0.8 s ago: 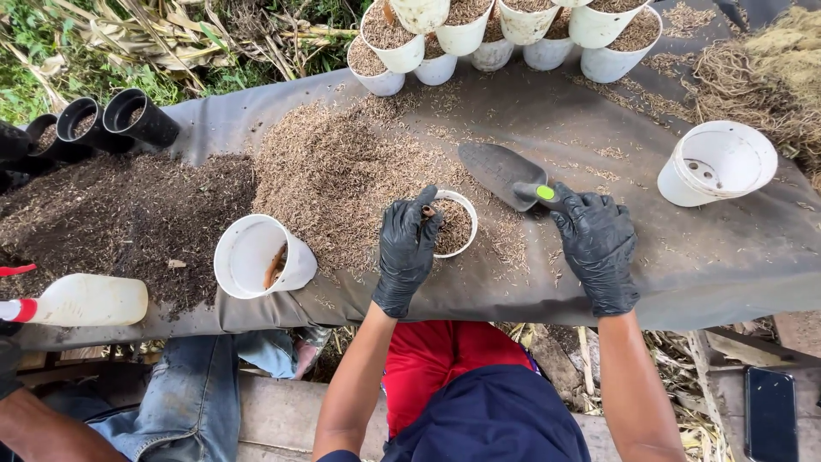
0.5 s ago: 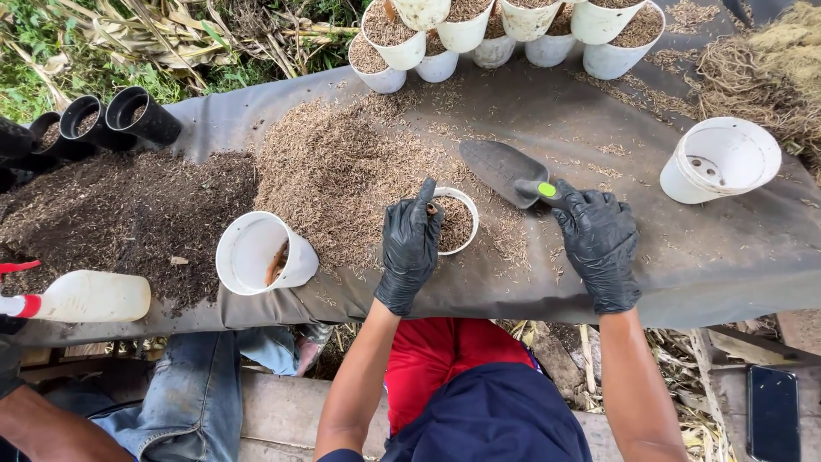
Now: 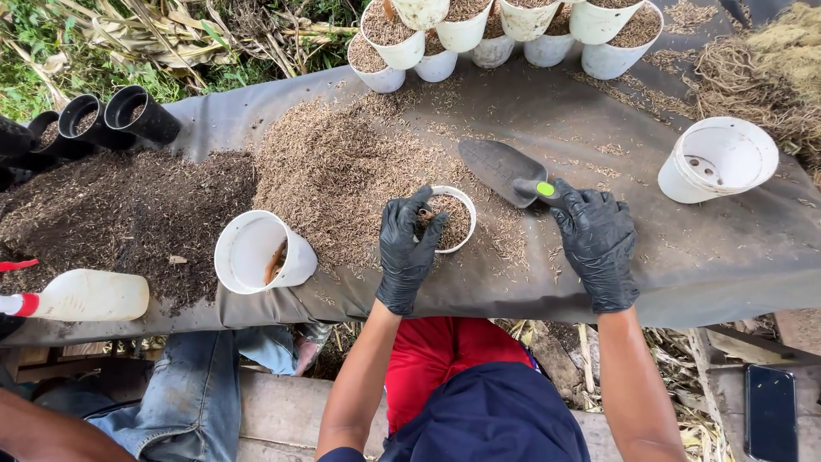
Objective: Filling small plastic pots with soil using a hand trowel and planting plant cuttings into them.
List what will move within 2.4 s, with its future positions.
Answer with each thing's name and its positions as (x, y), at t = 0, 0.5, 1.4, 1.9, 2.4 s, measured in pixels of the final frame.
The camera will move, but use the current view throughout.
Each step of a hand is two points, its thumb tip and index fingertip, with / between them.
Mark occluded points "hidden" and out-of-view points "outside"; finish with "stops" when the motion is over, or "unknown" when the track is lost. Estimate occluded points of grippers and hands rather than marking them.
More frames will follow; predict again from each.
left hand: (443, 213)/(426, 191) (437, 212)/(431, 193) (437, 208)/(435, 198) (436, 209)/(435, 204) (439, 214)/(441, 201)

